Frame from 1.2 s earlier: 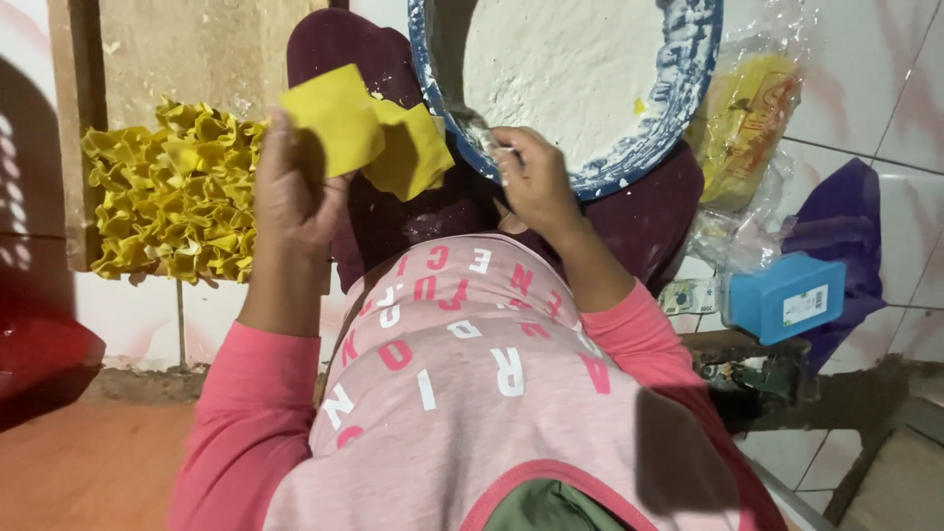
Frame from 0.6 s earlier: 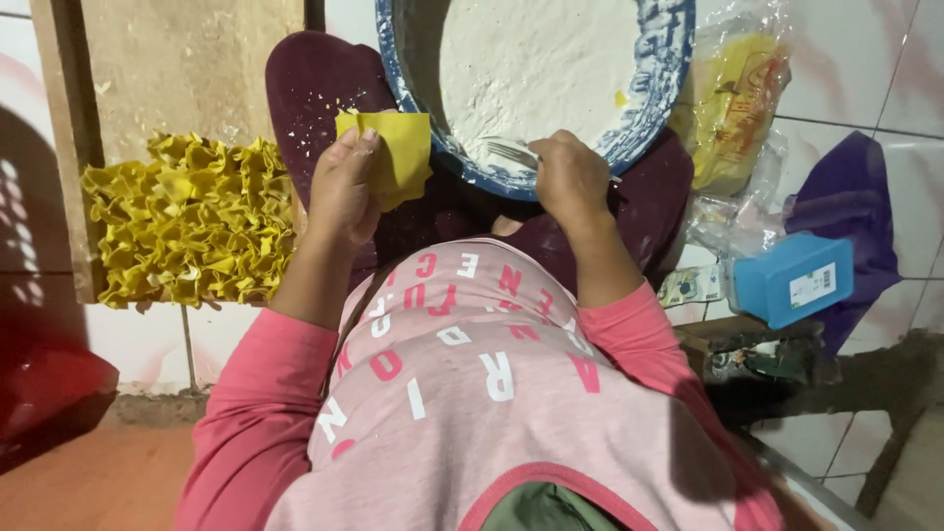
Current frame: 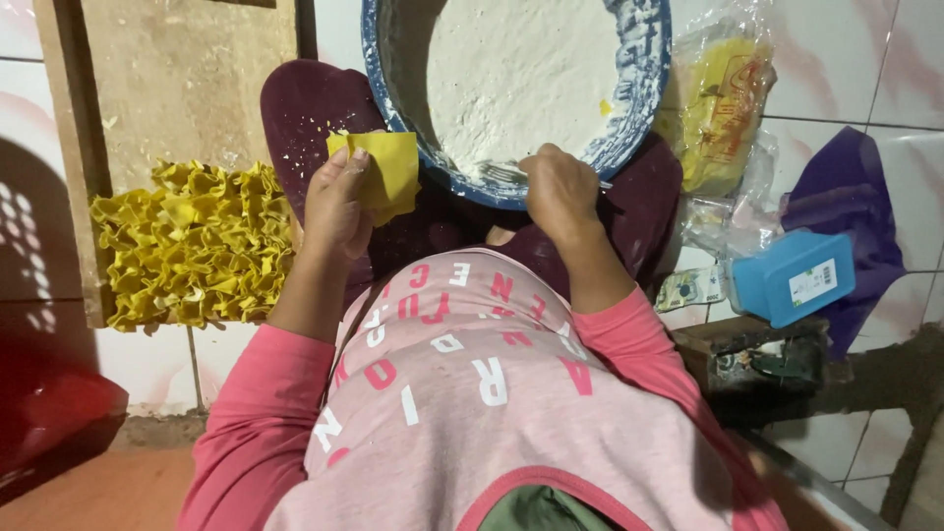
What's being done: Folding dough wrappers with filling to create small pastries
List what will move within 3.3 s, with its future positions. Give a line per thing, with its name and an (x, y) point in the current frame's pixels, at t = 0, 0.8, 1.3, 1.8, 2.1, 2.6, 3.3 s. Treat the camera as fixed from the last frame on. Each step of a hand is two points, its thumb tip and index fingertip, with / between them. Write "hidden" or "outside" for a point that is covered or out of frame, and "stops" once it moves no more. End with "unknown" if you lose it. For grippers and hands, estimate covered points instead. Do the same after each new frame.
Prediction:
metal fork: (512, 176) (509, 168) (509, 179) (500, 175) (510, 184) (495, 172) (467, 152)
right hand: (531, 175)/(524, 180) (536, 175)/(526, 182) (524, 177)/(517, 177) (514, 178)/(505, 178) (515, 182)/(508, 180) (510, 178)/(504, 178) (491, 170)/(482, 159)

